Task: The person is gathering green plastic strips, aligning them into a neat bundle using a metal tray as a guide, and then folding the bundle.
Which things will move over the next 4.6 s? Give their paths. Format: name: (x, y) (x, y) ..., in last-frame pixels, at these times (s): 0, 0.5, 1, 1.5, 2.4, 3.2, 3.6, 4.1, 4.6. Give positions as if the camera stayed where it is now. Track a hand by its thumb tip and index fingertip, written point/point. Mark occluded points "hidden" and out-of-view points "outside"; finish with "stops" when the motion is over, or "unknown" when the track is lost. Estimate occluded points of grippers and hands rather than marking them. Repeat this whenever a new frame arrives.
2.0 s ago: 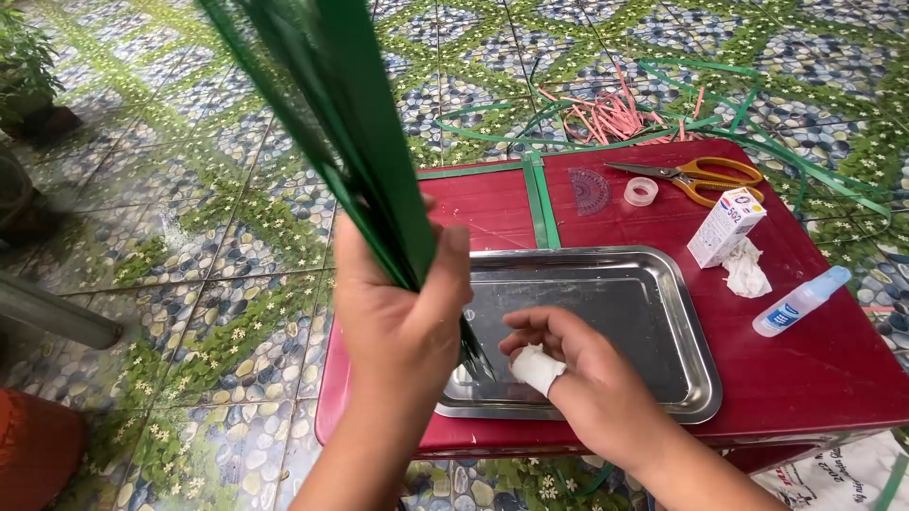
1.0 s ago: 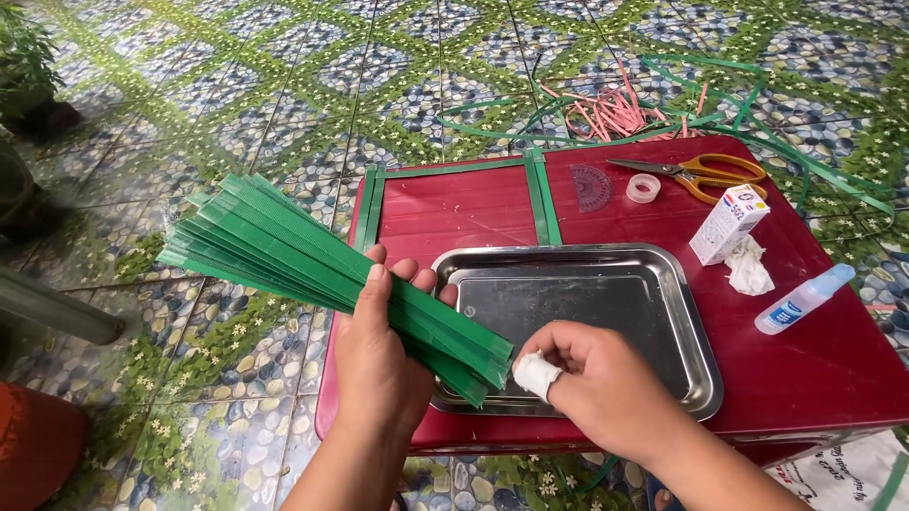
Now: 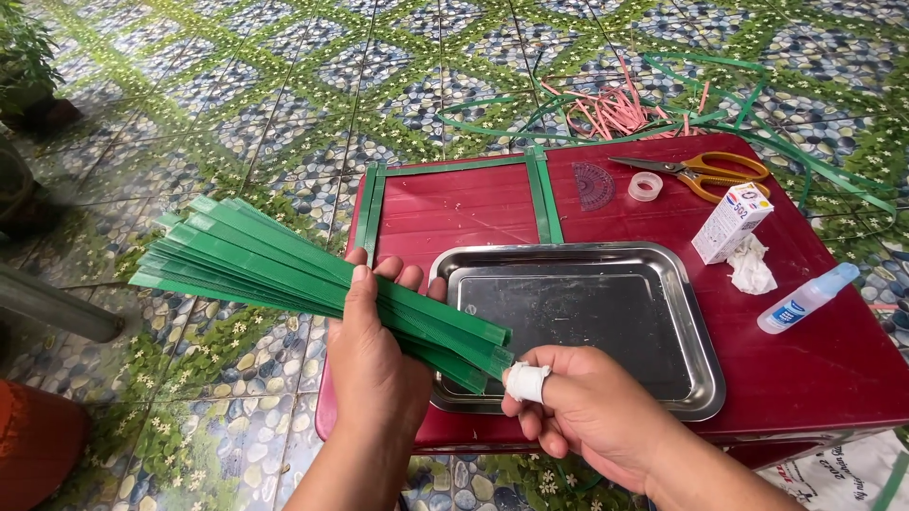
bundle of green plastic strips: (327, 287) (276, 288) (278, 284) (291, 273) (366, 303) (391, 319) (402, 323) (395, 319) (411, 308)
single green plastic strip: hidden (377, 313) (386, 315) (398, 306) (431, 263) (434, 293) (408, 276) (641, 198) (667, 247)
left hand: (359, 270)/(358, 257) (301, 267)/(300, 254) (306, 261)/(304, 250) (323, 252)/(329, 260) (408, 281)/(400, 282) (434, 295)/(425, 300) (440, 307)/(436, 338) (428, 295)/(431, 293) (442, 302)/(452, 282)
right hand: (509, 384)/(513, 396) (520, 391)/(526, 401) (551, 372)/(518, 371) (545, 364)/(524, 361) (592, 343)/(557, 330) (546, 358)/(536, 343) (527, 373)/(514, 371) (724, 281)/(714, 270) (645, 310)/(627, 296)

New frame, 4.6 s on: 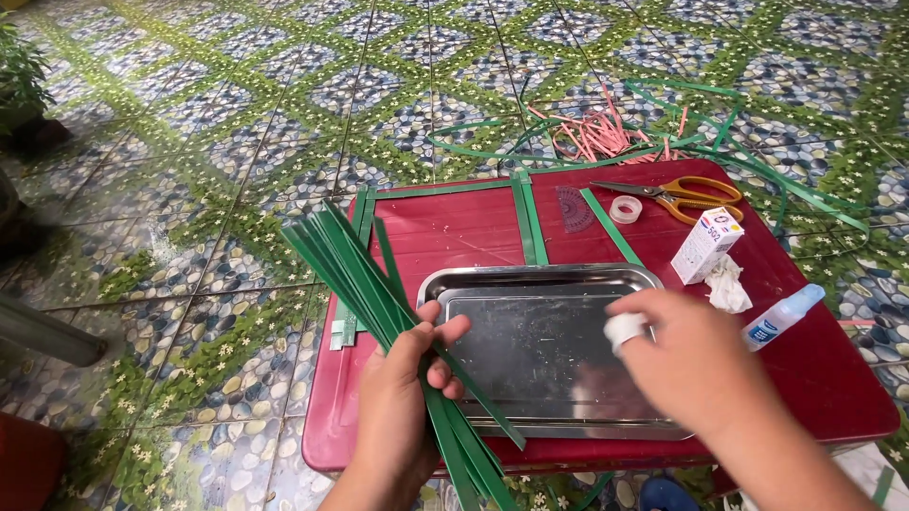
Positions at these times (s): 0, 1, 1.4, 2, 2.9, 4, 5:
bundle of green plastic strips: (398, 334) (442, 359) (475, 367) (477, 369) (471, 365) (465, 356) (465, 357)
left hand: (427, 328)/(438, 307) (460, 345)/(478, 350) (512, 372)/(512, 365) (510, 370)/(511, 367) (518, 367)/(510, 358) (506, 350)/(506, 364) (507, 357)/(502, 364)
right hand: (624, 334)/(607, 320) (556, 363)/(550, 356) (554, 348)/(543, 360) (522, 355)/(518, 366) (543, 346)/(525, 343) (518, 327)/(510, 334) (526, 326)/(520, 329)

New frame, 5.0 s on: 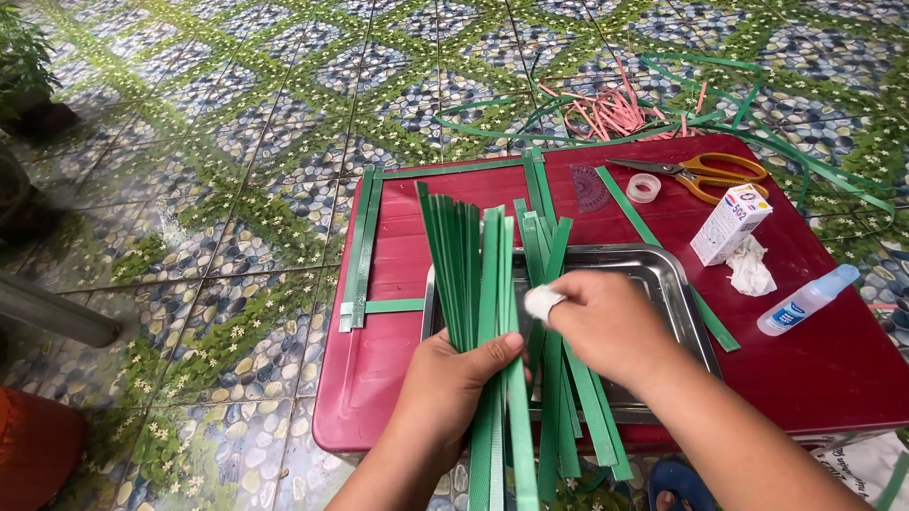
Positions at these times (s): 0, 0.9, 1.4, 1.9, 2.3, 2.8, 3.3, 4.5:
bundle of green plastic strips: (476, 338) (475, 339) (466, 336) (469, 336) (464, 337) (455, 332) stops
left hand: (520, 338)/(514, 345) (515, 333)/(517, 327) (516, 336)/(511, 349) (516, 339)/(516, 328) (514, 333)/(482, 345) (498, 316)/(478, 333) (496, 316)/(474, 342) (480, 327)/(500, 325)
right hand: (539, 306)/(533, 310) (560, 302)/(539, 299) (538, 313)/(517, 315) (520, 317)/(514, 323) (547, 291)/(554, 281) (549, 301)/(557, 279) (556, 295)/(556, 313) (566, 294)/(548, 301)

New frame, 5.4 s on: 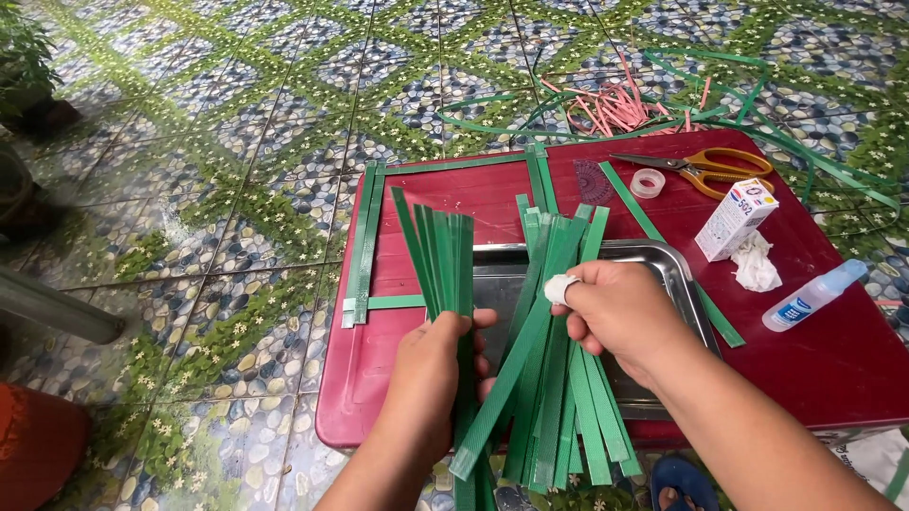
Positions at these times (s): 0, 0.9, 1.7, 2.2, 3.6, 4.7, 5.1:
bundle of green plastic strips: (454, 329) (453, 330) (459, 331) (461, 335) (453, 334) (473, 338) (458, 338)
left hand: (466, 327)/(491, 314) (460, 325)/(495, 318) (479, 314)/(494, 317) (470, 329)/(499, 320) (465, 315)/(483, 311) (505, 321)/(516, 337) (465, 308)/(477, 315)
right hand: (570, 297)/(551, 306) (561, 281)/(550, 296) (573, 291)/(559, 304) (554, 284)/(544, 294) (569, 297)/(550, 302) (532, 309)/(519, 317) (563, 293)/(576, 271)

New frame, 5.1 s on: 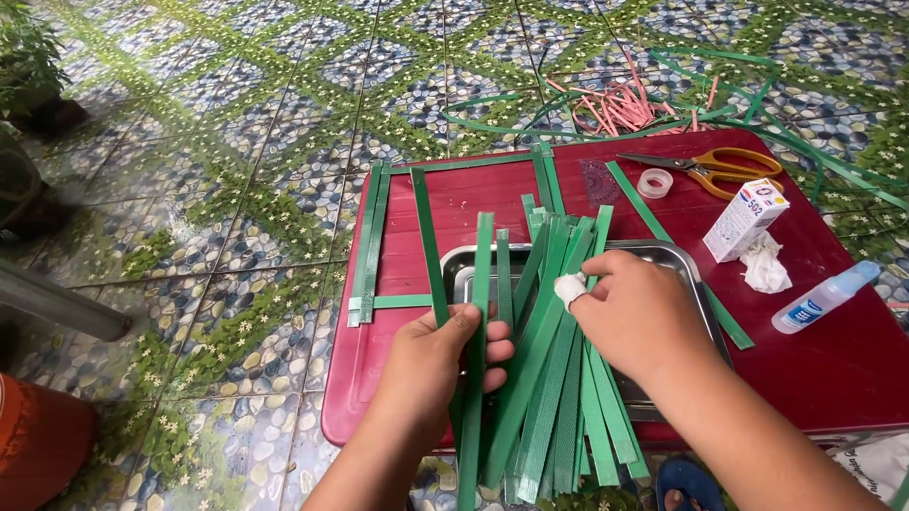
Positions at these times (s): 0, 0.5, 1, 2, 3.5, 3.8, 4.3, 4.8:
bundle of green plastic strips: (466, 338) (461, 335) (544, 347) (527, 313) (471, 307) (484, 319) (471, 319) (502, 330)
left hand: (474, 308)/(485, 315) (488, 309)/(497, 323) (517, 344)/(492, 303) (546, 354)/(488, 286) (485, 308)/(494, 284) (517, 323)/(523, 313) (502, 320)/(506, 315) (547, 339)/(538, 340)
right hand: (572, 293)/(584, 272) (565, 286)/(578, 275) (601, 345)/(589, 320) (790, 302)/(751, 285) (661, 327)/(632, 308) (627, 337)/(602, 321) (736, 313)/(720, 309) (551, 383)/(539, 371)

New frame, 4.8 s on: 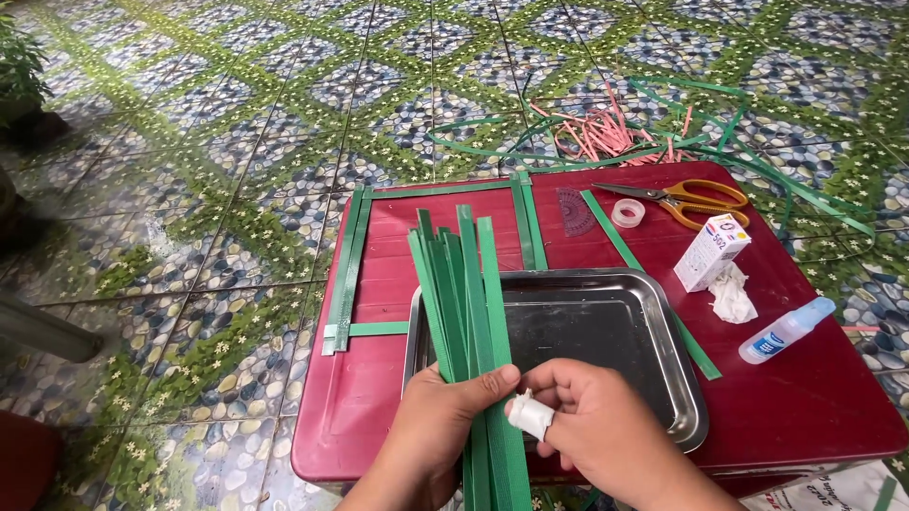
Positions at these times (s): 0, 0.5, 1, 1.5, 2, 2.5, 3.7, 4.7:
bundle of green plastic strips: (473, 362) (463, 358) (458, 361) (473, 360) (479, 361) (461, 362) (455, 357) (451, 359)
single green plastic strip: (504, 362) (524, 365) (580, 343) (580, 343) (580, 343) (591, 344) (576, 357) (560, 356)
single green plastic strip: hidden hidden (485, 359) (557, 360) (553, 367) stops
left hand: (517, 371)/(509, 371) (500, 365)/(496, 356) (501, 368)/(486, 367) (503, 366)/(501, 374) (522, 368)/(519, 369) (492, 362)/(483, 364) (483, 357)/(478, 361) (479, 353)/(472, 359)
right hand: (522, 415)/(511, 402) (542, 399)/(524, 390) (594, 346)/(592, 342) (573, 353)/(557, 355) (523, 371)/(512, 375) (598, 349)/(595, 339) (575, 376)/(577, 365) (727, 346)/(690, 353)

